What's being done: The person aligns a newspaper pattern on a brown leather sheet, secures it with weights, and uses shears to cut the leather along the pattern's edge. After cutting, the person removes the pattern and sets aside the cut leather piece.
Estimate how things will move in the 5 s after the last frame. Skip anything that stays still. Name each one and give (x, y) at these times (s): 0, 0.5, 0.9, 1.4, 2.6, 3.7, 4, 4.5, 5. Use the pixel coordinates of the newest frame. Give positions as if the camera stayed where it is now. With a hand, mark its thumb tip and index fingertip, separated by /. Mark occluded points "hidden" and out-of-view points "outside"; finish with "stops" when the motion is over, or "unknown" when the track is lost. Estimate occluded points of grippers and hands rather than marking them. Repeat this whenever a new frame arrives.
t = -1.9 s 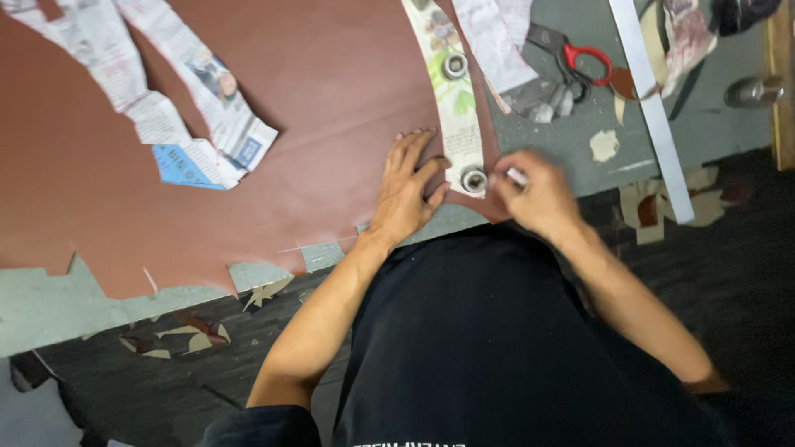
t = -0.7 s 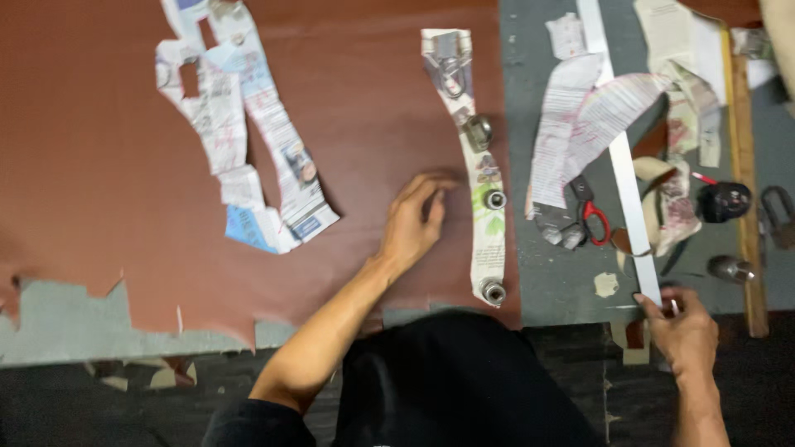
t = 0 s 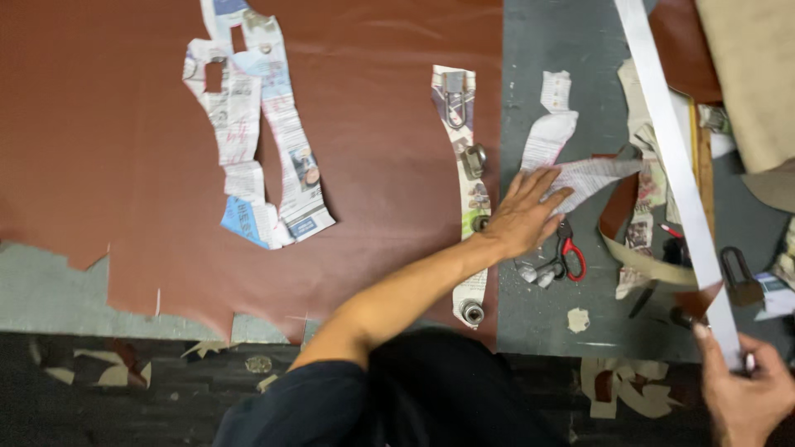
long metal ruler: (679, 174) (411, 27) outside outside (499, 8) outside outside outside outside
white marking pencil: (749, 363) (605, 97) (544, 56) (583, 68) (595, 151) (528, 38) (531, 48) (493, 63) (498, 58)
long newspaper pattern with red writing: (547, 137) (520, 177) stops
curved newspaper pattern with dark end: (581, 181) (552, 175) stops
curved brown leather scrap with beige backing: (634, 255) (634, 255) (534, 124) (545, 125) (592, 142) (644, 117) stops
left hand: (559, 217)/(570, 188) (433, 92)/(433, 48) (484, 71)/(453, 57) (549, 21)/(528, 11) (668, 24)/(655, 24) (439, 85)/(449, 57) (437, 82)/(441, 60) stops
right hand: (704, 341)/(722, 347) (569, 106)/(580, 99) (514, 60)/(522, 53) (552, 65)/(559, 63) (571, 148)/(569, 147) (502, 61)/(505, 41) (504, 55)/(510, 37) (480, 70)/(485, 62) (478, 64)/(477, 44)

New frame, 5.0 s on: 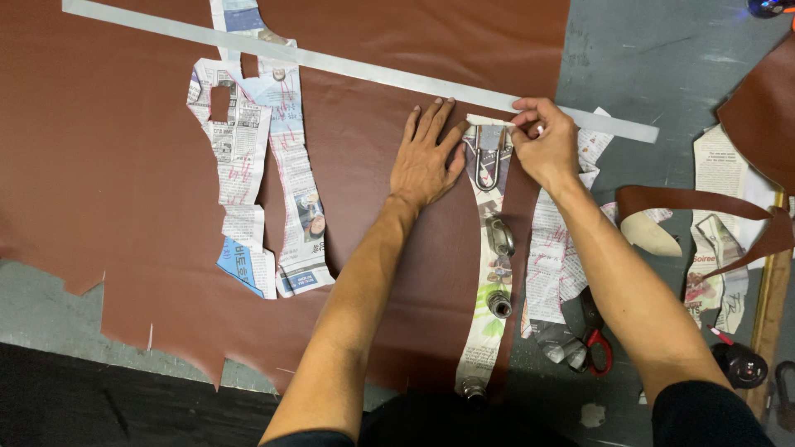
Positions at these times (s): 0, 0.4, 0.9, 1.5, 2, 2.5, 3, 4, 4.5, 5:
long metal ruler: (360, 71) (363, 70) (362, 72) (363, 74) (367, 80) (362, 80) (361, 82) (365, 83) (357, 80) (340, 75)
white marking pencil: (538, 128) (533, 129) (538, 135) (538, 137) (538, 138) (550, 98) (493, 99) (644, 126) (643, 118) (693, 144)
right hand: (512, 131)/(514, 108) (514, 128)/(519, 111) (512, 128)/(536, 101) (512, 126)/(536, 110) (512, 127)/(536, 110) (554, 111)/(549, 87) (500, 102)/(492, 94) (642, 137)/(646, 123) (611, 150)/(632, 122) (658, 145)/(684, 138)

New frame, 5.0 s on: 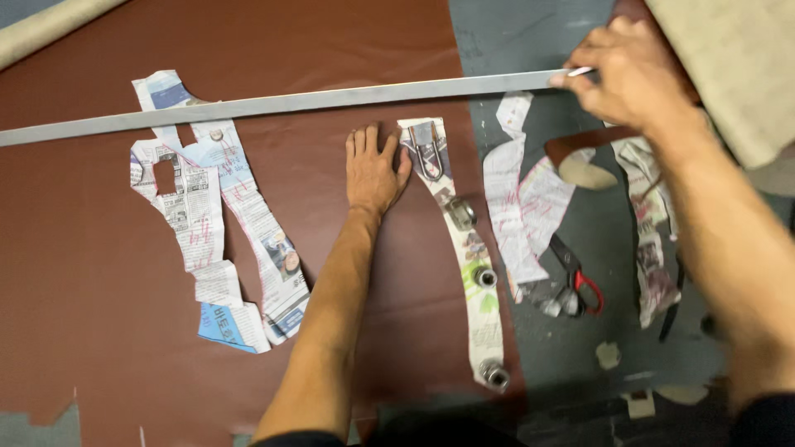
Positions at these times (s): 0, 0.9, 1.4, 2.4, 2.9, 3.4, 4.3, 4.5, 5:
long metal ruler: (280, 104) (403, 261) (384, 289) (381, 286) (376, 279) (364, 227) (367, 229) (369, 239) (378, 307)
white marking pencil: (580, 72) outside outside outside (437, 375) (397, 175) (381, 130) (377, 106) outside
left hand: (408, 149)/(399, 125) (316, 181)/(315, 148) (388, 228)/(374, 163) (385, 233)/(373, 164) (381, 230)/(368, 161) (376, 224)/(362, 154) (377, 223)/(364, 153) (379, 224)/(364, 153) (378, 245)/(361, 180)
right hand: (556, 82)/(573, 71) outside outside outside (425, 406)/(433, 379) (390, 198)/(393, 170) (378, 150)/(371, 124) (372, 117)/(365, 103) outside

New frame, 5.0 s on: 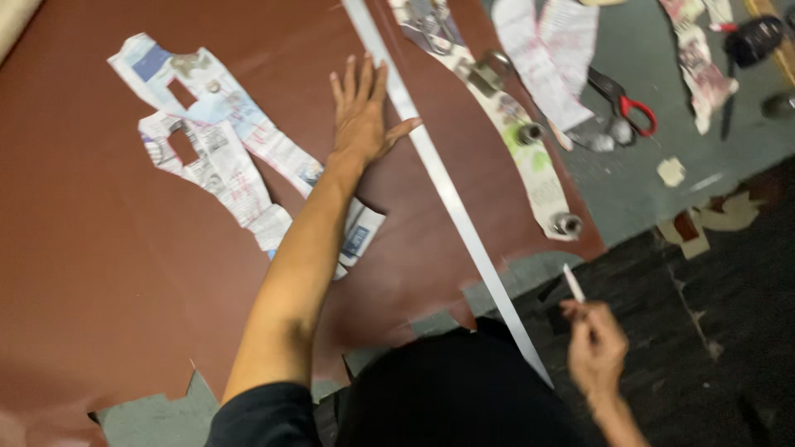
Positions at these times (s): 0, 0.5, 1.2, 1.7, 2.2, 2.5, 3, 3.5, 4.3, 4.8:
long metal ruler: (441, 180) (466, 148) (727, 42) (765, 8) outside stops
white marking pencil: (574, 286) (619, 363) (773, 86) (730, 80) (685, 107) stops
red and black handled shears: (622, 104) (622, 104) (627, 105) (623, 123) (612, 133) (638, 159) (599, 320) (589, 325) (587, 320) (586, 316)
long newspaper pattern with red writing: (528, 56) (528, 56) (536, 20) outside (629, 73) stops
curved newspaper pattern with dark end: (568, 43) (568, 43) (574, 30) (599, 22) (570, 127) stops
left hand: (418, 126)/(381, 62) (443, 174)/(416, 137) (649, 77)/(603, 35) (658, 43)/(645, 6) (637, 236)/(637, 191) (597, 236)/(609, 204) (589, 239)/(592, 203) (596, 239)/(586, 191) (588, 239)/(580, 194) unknown
right hand: (581, 309)/(568, 300) (590, 359)/(601, 343) (742, 121)/(762, 99) (728, 104)/(733, 83) (651, 136)/(657, 109) (666, 188)/(673, 142) (635, 367)/(619, 343) (615, 365)/(604, 344) (599, 355)/(598, 333) (599, 355)/(599, 335)

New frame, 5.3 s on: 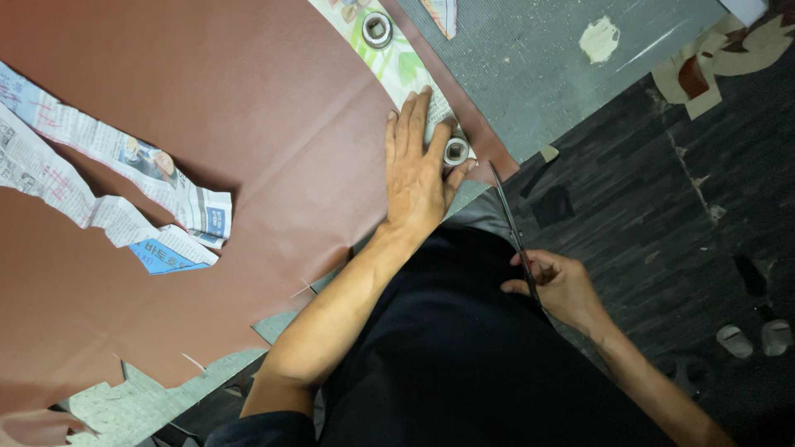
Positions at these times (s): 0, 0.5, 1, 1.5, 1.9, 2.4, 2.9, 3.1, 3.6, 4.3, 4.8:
red and black handled shears: (517, 236) (514, 227) (510, 216) (509, 202) (509, 198) (504, 184) (499, 168) (494, 157) (491, 146) (485, 130) (481, 119)
left hand: (471, 165)/(452, 123) (471, 164)/(449, 117) (472, 163)/(442, 102) (471, 166)/(438, 99) (466, 165)/(435, 96) (461, 166)/(434, 95) (459, 167)/(431, 91) (454, 168)/(429, 89) (453, 169)/(426, 87) (396, 129)/(383, 65) (401, 54)/outside
right hand: (507, 288)/(513, 269) (505, 278)/(508, 258) (504, 268)/(507, 247) (501, 259)/(510, 235) (500, 251)/(508, 229) (496, 238)/(504, 215) (491, 226)/(498, 204) (487, 216)/(497, 193) (484, 207)/(494, 186) (482, 193)/(489, 170) (479, 182)/(485, 160)

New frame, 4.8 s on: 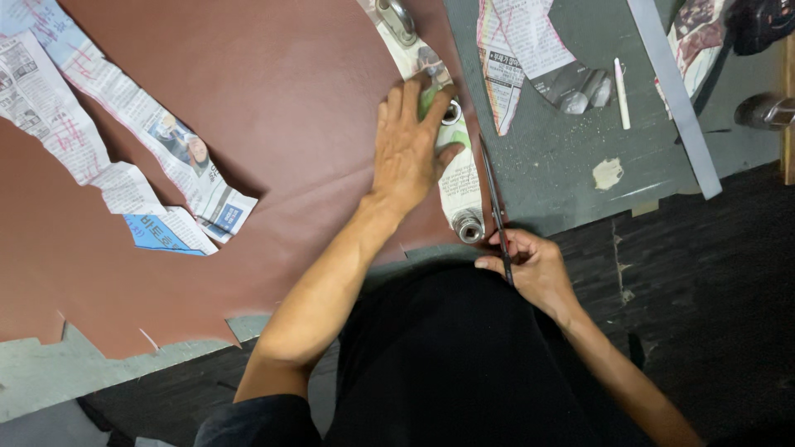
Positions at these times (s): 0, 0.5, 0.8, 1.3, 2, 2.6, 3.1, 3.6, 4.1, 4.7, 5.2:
red and black handled shears: (497, 211) (497, 198) (493, 186) (492, 175) (495, 155) (499, 166) (494, 169) (495, 167) (496, 165) (498, 160) (498, 151)
left hand: (458, 151)/(453, 87) (456, 151)/(448, 91) (457, 149)/(446, 79) (457, 148)/(443, 72) stops
right hand: (481, 263)/(489, 244) (478, 250)/(487, 232) (478, 239)/(486, 216) (477, 227)/(488, 206) (484, 213)/(494, 191) (490, 220)/(495, 198) (480, 225)/(487, 202) (482, 224)/(488, 202) (484, 221)/(488, 201) (486, 218)/(496, 195) (489, 210)/(497, 190)

